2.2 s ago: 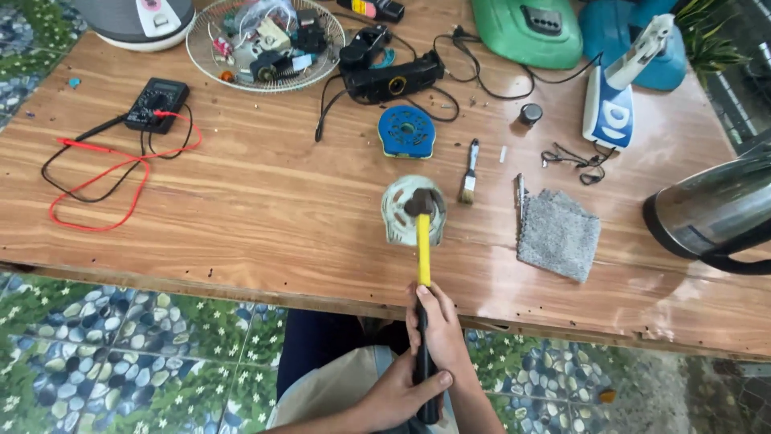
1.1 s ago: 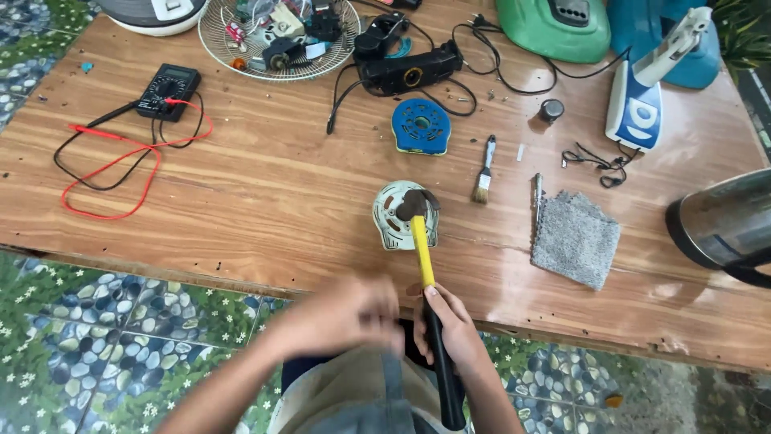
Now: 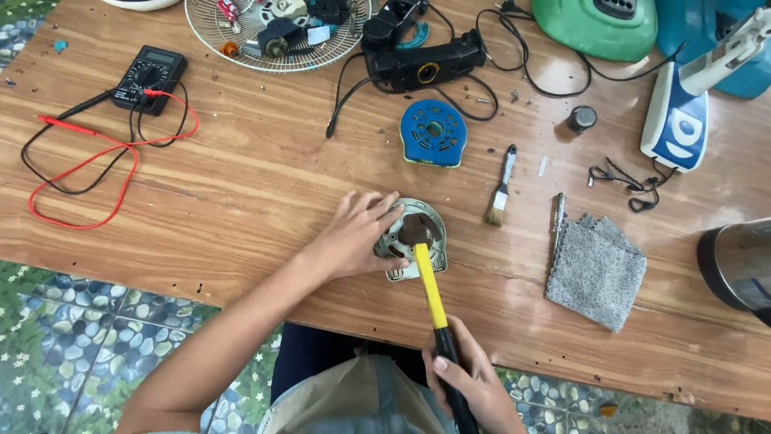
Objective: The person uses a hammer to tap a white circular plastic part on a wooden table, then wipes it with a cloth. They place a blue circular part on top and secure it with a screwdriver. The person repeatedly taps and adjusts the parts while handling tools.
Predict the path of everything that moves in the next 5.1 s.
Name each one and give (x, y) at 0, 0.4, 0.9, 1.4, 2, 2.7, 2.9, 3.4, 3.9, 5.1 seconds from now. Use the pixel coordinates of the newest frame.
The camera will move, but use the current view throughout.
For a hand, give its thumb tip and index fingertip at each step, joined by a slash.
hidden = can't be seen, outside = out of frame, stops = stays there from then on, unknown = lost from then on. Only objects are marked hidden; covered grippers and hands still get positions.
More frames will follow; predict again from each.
yellow and black claw hammer: (436, 307) (437, 314) (440, 311) (441, 311) (465, 319) (484, 317) (485, 313) (472, 319) (435, 316) hidden
left hand: (409, 268)/(404, 205) (410, 270)/(405, 205) (411, 268)/(404, 205) (411, 268)/(405, 204) (381, 263)/(381, 205) (374, 249)/(362, 215) (376, 250)/(378, 211) (367, 251)/(381, 218) (372, 263)/(376, 199) (389, 346)/(408, 297)
right hand: (432, 353)/(424, 330) (444, 358)/(432, 329) (480, 380)/(441, 343) (476, 370)/(477, 337) outside/(508, 384) (518, 417)/(489, 385) (515, 413)/(484, 382) outside/(472, 387) (452, 407)/(464, 376) unknown

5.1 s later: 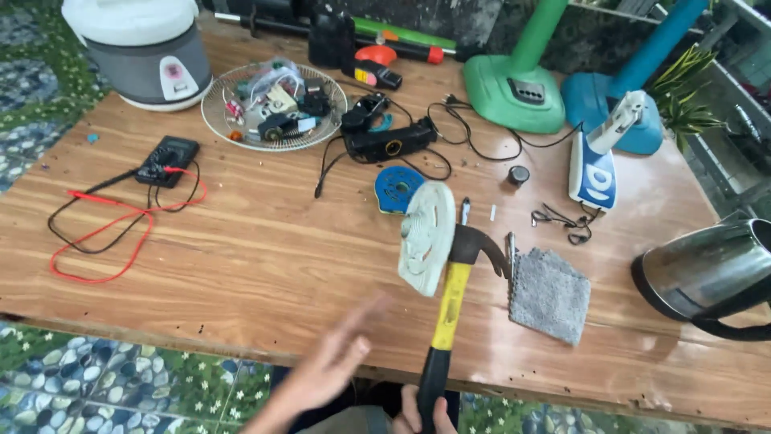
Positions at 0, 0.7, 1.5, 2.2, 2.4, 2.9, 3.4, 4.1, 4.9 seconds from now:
yellow and black claw hammer: hidden (458, 433) outside (398, 305) (380, 265) (410, 288) (437, 287) (439, 301) (430, 344)
white round slotted motor cover: hidden (444, 338) (434, 272) (425, 219) (382, 168) (436, 209) (459, 211) (416, 224) (384, 261)
left hand: (367, 340)/(383, 307) outside (455, 411)/outside (403, 326)/(411, 333) (394, 270)/(405, 276) (427, 288)/(426, 276) (404, 229)/(380, 152) (404, 231)/(402, 200) (370, 264)/(370, 228)

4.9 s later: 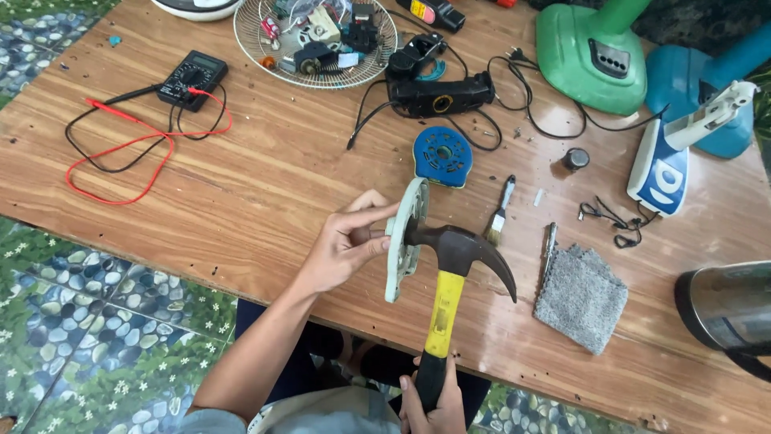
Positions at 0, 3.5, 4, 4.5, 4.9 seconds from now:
yellow and black claw hammer: (441, 333) (637, 352) (578, 311) (524, 273) (484, 244)
white round slotted motor cover: (406, 237) hidden hidden hidden (464, 174)
left hand: (394, 246)/(401, 206) (277, 376)/(291, 356) stops
right hand: (403, 375)/(412, 367) (554, 382)/(540, 405) unknown

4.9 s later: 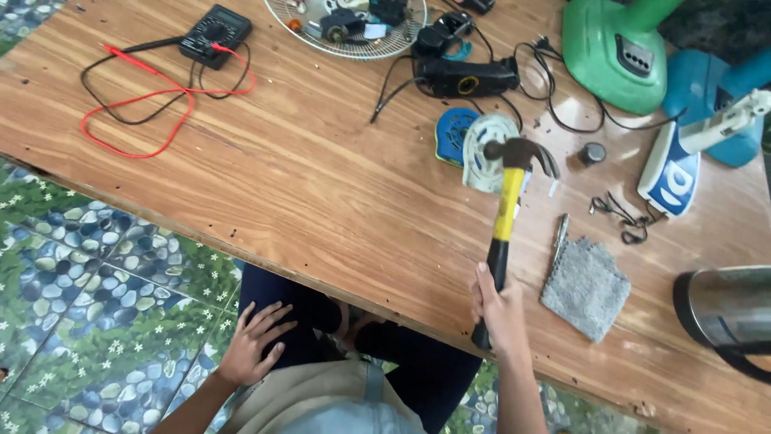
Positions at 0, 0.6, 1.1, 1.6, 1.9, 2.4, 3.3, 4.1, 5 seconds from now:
yellow and black claw hammer: (504, 225) (464, 218) (451, 229) (416, 248) (438, 236) (451, 229) (522, 166) (524, 173) (513, 186)
white round slotted motor cover: (490, 153) (434, 161) (428, 163) (397, 174) (419, 162) (412, 168) (480, 104) (490, 111) (475, 132)
blue round slotted motor cover: (454, 135) (454, 135) (454, 135) (454, 135) (454, 135) (454, 135) (454, 135) (465, 142) (461, 150)
left hand: (284, 344)/(297, 325) (284, 342)/(297, 325) (286, 341)/(299, 323) (286, 340)/(300, 323) (286, 340)/(301, 323) (286, 340)/(300, 324) (289, 347)/(300, 325) (448, 146)/(436, 147) (444, 146)/(437, 144)
right hand: (480, 264)/(482, 286) (462, 265)/(466, 260) (463, 267)/(468, 273) (435, 281)/(453, 286) (456, 266)/(458, 273) (455, 274)/(461, 276) (519, 212)/(527, 209) (511, 217)/(522, 211) (505, 226)/(514, 219)

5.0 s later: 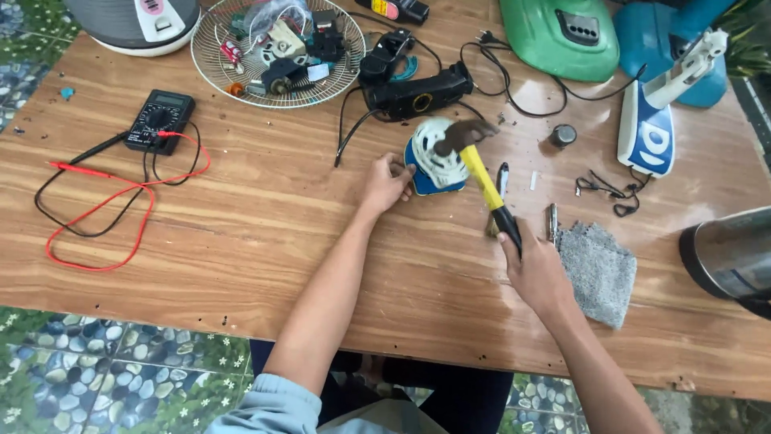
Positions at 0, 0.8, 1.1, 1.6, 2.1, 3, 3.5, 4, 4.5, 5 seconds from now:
yellow and black claw hammer: (490, 197) (518, 218) (530, 230) (590, 255) (591, 266) (482, 249) (481, 253) (530, 288) (530, 341) (525, 343)
white round slotted motor cover: (440, 152) (516, 125) (546, 145) (587, 195) (597, 201) (433, 187) (430, 187) (501, 196) (522, 244) (527, 249)
blue round slotted motor cover: (431, 170) (442, 145) (441, 144) (425, 152) stops
left hand: (414, 169)/(407, 168) (419, 164)/(416, 147) (417, 166)/(417, 149) (406, 159)/(398, 150) (409, 161)/(399, 148) (418, 153)/(439, 148) (420, 175)/(432, 137) (518, 188)/(515, 155) (533, 253)/(559, 199) (534, 237)/(538, 233)
right hand: (493, 239)/(501, 228) (510, 254)/(494, 255) (505, 263)/(499, 271) (552, 275)/(552, 286) (552, 287)/(551, 294) (479, 293)/(488, 281) (480, 293)/(498, 300) (527, 299)/(502, 298) (522, 356)/(498, 359) (510, 350)/(495, 358)

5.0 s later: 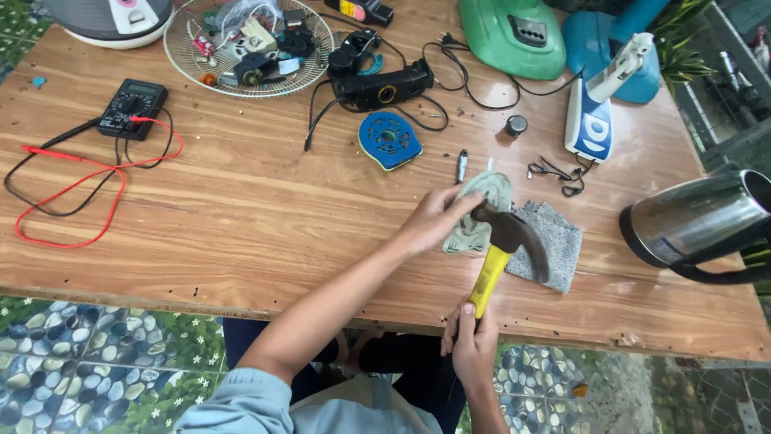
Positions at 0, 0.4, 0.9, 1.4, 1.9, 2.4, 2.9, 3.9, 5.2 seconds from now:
yellow and black claw hammer: (481, 298) (456, 327) (468, 381) (479, 428) (489, 417) (486, 377) (477, 354) (636, 240) (554, 188)
white round slotted motor cover: (478, 212) (506, 255) (524, 298) (485, 247) (509, 273) (540, 292) (527, 275) (286, 264) (283, 262)
left hand: (480, 197)/(488, 199) (511, 257)/(514, 241) (530, 288)/(509, 299) (474, 218)/(469, 237) (508, 245)/(511, 232) (529, 290)/(536, 270) (516, 275)/(525, 262) (256, 248)/(274, 250) (251, 256)/(263, 259)
right hand: (468, 304)/(455, 314) (488, 297)/(471, 310) (502, 322)/(496, 358) (503, 399)/(505, 425) (520, 372)/(524, 407) (506, 319)/(504, 366) (493, 310)/(486, 304) (642, 161)/(620, 192) (510, 154)/(548, 161)

